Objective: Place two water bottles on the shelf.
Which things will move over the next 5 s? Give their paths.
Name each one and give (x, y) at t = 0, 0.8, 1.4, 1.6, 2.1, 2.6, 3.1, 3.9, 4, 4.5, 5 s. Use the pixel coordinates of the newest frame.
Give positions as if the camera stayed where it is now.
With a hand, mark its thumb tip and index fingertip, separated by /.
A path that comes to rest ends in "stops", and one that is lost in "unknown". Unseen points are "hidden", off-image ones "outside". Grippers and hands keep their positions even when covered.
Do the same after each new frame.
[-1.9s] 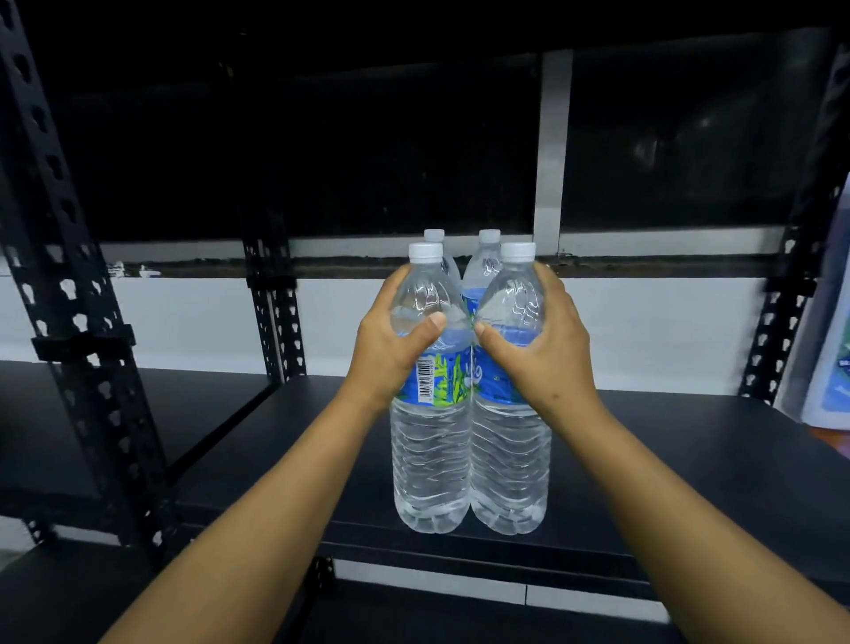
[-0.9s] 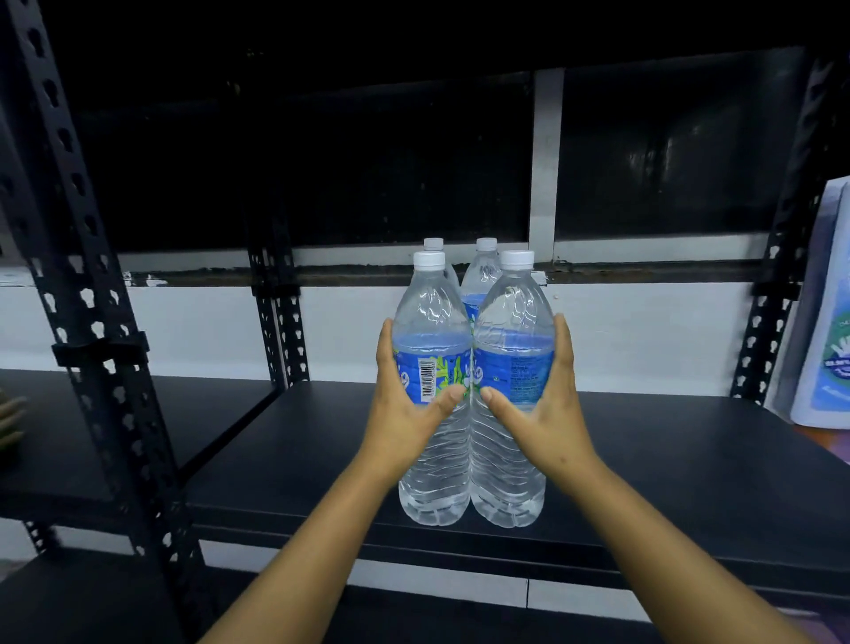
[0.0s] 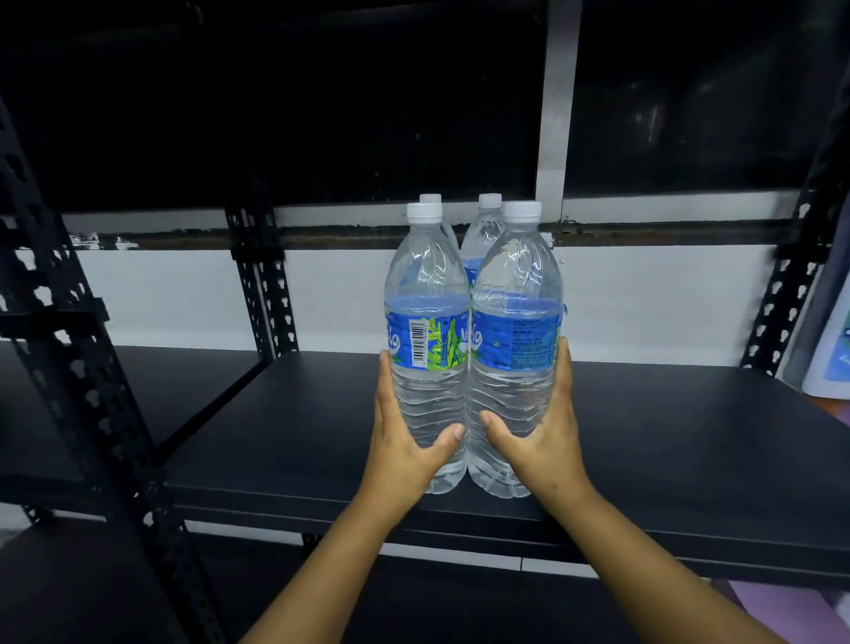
clear water bottle with blue label: (428, 352) (422, 330) (424, 319) (425, 317) (426, 313) stops
clear water bottle with blue label: (514, 352) (498, 332) (494, 321) (493, 319) (493, 315) stops
left hand: (463, 427)/(384, 347) (449, 394)/(388, 323) (445, 377)/(391, 315) (446, 376)/(391, 313) (446, 368)/(395, 307) (446, 365)/(394, 306) (439, 355)/(389, 310) (430, 350)/(401, 311) stops
right hand: (480, 413)/(560, 332) (465, 385)/(536, 319) (460, 369)/(528, 310) (460, 366)/(527, 308) (461, 360)/(524, 304) (459, 358)/(524, 305) (468, 345)/(529, 298) stops

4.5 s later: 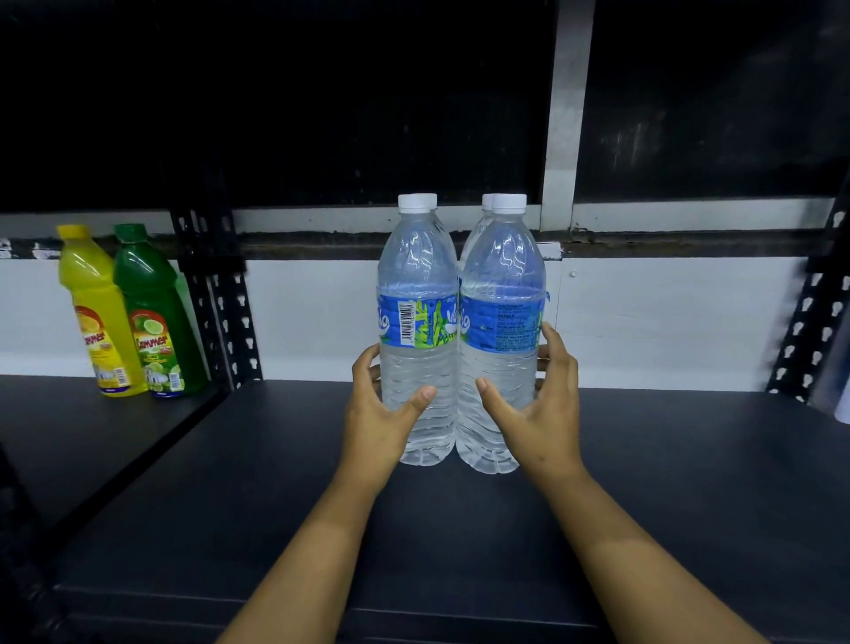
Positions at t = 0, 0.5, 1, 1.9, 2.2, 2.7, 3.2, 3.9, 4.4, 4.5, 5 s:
left hand: (431, 388)/(388, 345) (427, 385)/(388, 343) (426, 383)/(388, 341) (432, 388)/(383, 328) (431, 386)/(381, 328) (427, 387)/(384, 328) (430, 386)/(384, 328) (434, 389)/(376, 328) stops
right hand: (480, 383)/(541, 321) (481, 384)/(543, 321) (474, 383)/(542, 319) (469, 385)/(545, 314) (479, 382)/(540, 315) (476, 387)/(541, 318) (473, 385)/(542, 317) (474, 388)/(540, 317) (475, 388)/(536, 319) (467, 388)/(538, 318) (464, 393)/(538, 319)

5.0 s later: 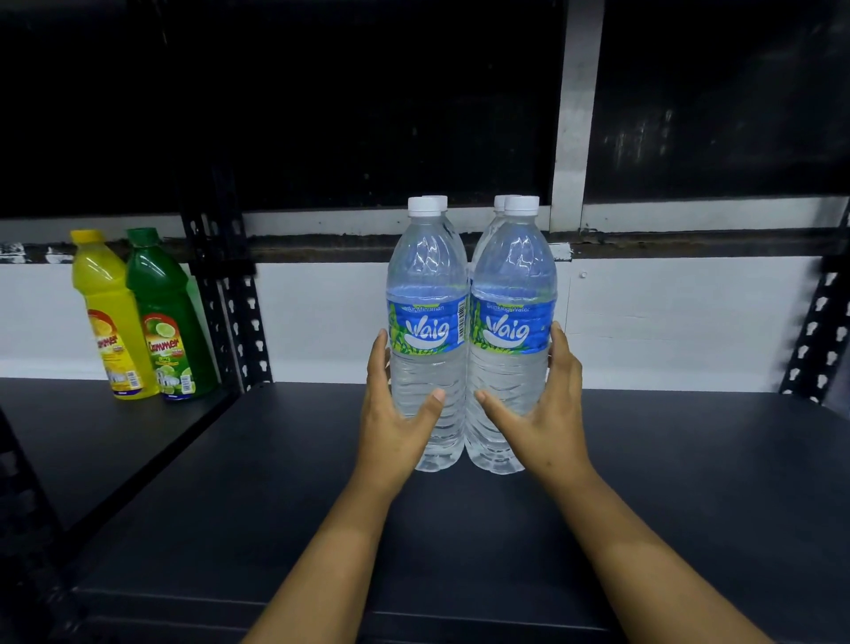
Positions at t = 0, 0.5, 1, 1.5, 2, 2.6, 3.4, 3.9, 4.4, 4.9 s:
left hand: (444, 390)/(388, 331) (448, 391)/(388, 329) (440, 392)/(392, 330) (441, 422)/(390, 349) (433, 435)/(388, 351) (431, 434)/(389, 349) (462, 526)/(432, 472) outside outside unknown
right hand: (476, 394)/(551, 320) (488, 393)/(550, 321) (489, 393)/(544, 319) (490, 416)/(533, 335) (481, 431)/(541, 343) (481, 430)/(540, 341) (518, 520)/(539, 484) outside outside unknown

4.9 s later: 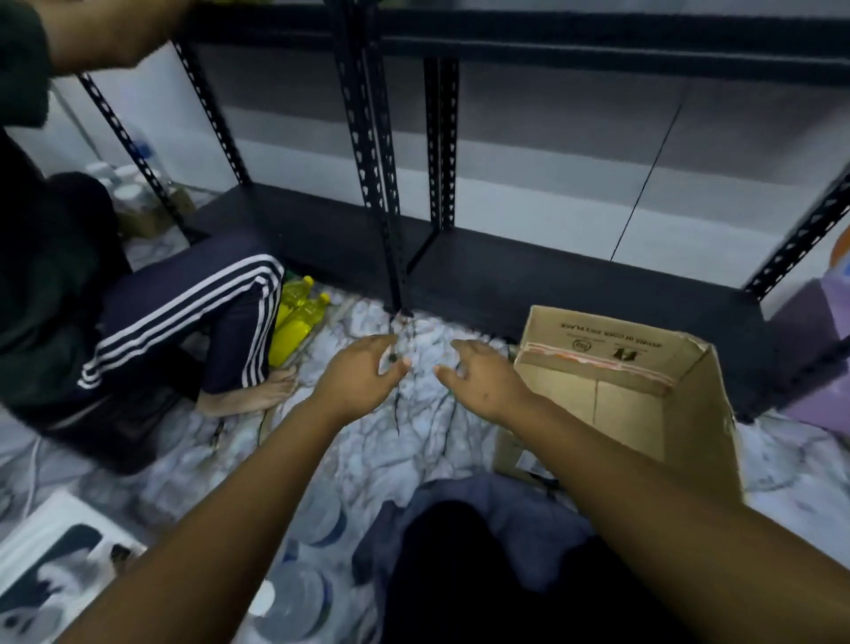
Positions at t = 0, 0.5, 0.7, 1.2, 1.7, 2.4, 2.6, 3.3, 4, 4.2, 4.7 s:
clear water bottle with blue label: hidden hidden (258, 536) (249, 542) (260, 524) (261, 500) (266, 495) (276, 479) (288, 476) (286, 476) (315, 445)
clear water bottle with blue label: hidden (306, 505) (306, 505) (304, 512) (307, 494) (312, 476) (314, 469) (323, 463) (332, 458) (332, 456) (363, 445)
left hand: (409, 359)/(396, 332) (302, 489)/(293, 462) (282, 515)/(269, 488) (266, 535)/(241, 505) (276, 520)/(244, 490) (283, 499)/(244, 466) (291, 497)/(250, 462) (290, 473)/(267, 439) (310, 470)/(277, 439) (302, 470)/(275, 434) (331, 431)/(310, 391)
right hand: (437, 365)/(457, 337) (305, 501)/(321, 453) (283, 527)/(299, 471) (288, 522)/(303, 473) (293, 506)/(306, 454) (294, 494)/(317, 433) (296, 482)/(319, 426) (303, 462)/(332, 413) (313, 459)/(338, 417) (310, 452)/(339, 413) (345, 428)/(371, 399)

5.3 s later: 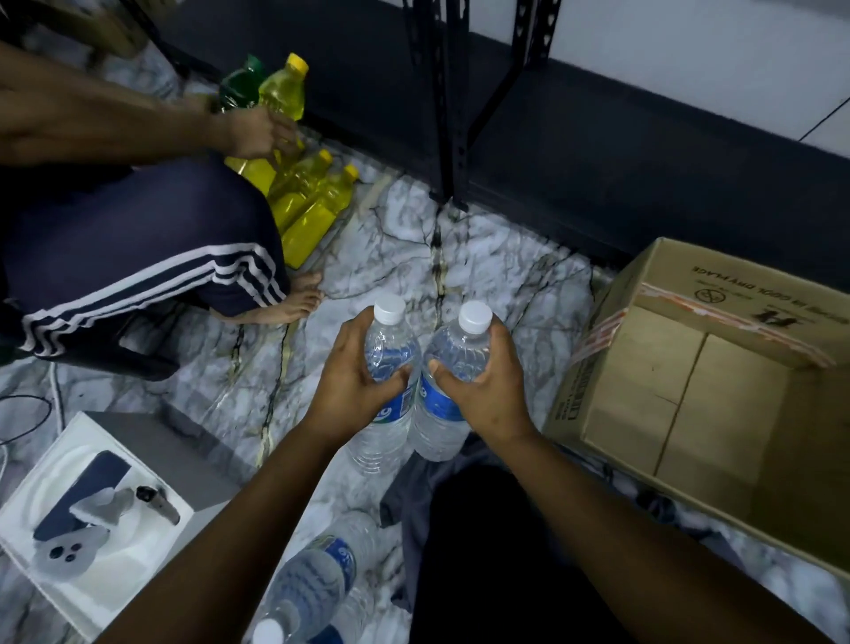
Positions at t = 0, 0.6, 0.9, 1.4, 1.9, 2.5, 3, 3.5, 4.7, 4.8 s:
clear water bottle with blue label: (385, 385) (570, 286) (714, 266) outside hidden hidden hidden hidden hidden hidden
clear water bottle with blue label: (453, 382) (668, 307) outside outside hidden hidden hidden hidden hidden hidden
left hand: (409, 365)/(384, 305) (596, 270)/(605, 159) (758, 239)/(771, 105) outside unknown
right hand: (429, 362)/(470, 315) (646, 270)/(703, 211) outside outside unknown

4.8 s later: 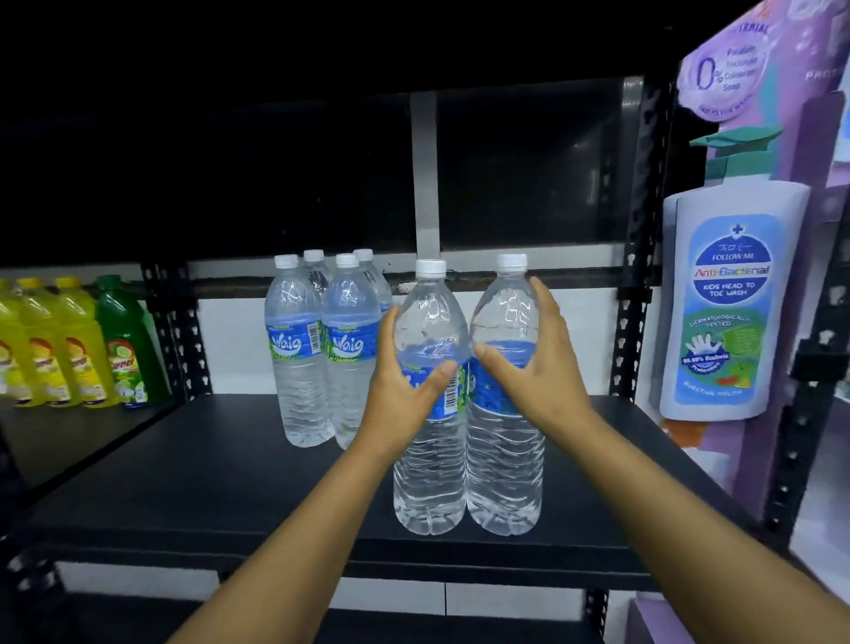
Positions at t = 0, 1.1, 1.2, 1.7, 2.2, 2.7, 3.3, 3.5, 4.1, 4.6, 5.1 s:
clear water bottle with blue label: (430, 398) (428, 391) (433, 389) (447, 369) (449, 358) (452, 348) (454, 339) stops
clear water bottle with blue label: (506, 396) (502, 388) (506, 385) (512, 365) (510, 354) (508, 345) (505, 336) stops
left hand: (461, 358)/(403, 303) (460, 437)/(391, 362) (465, 434)/(396, 363) (474, 409)/(413, 350) (472, 397)/(418, 340) (474, 384)/(423, 333) (471, 372)/(425, 324) (470, 370)/(425, 322) (473, 366)/(427, 320) (475, 365)/(434, 327) (461, 365)/(436, 331)
right hand: (475, 349)/(529, 278) (473, 427)/(548, 355) (477, 424)/(549, 354) (486, 406)/(545, 344) (485, 394)/(534, 338) (483, 380)/(535, 328) (482, 368)/(530, 319) (483, 366)/(531, 317) (483, 363)/(533, 314) (485, 362)/(533, 317) (492, 356)/(531, 318)

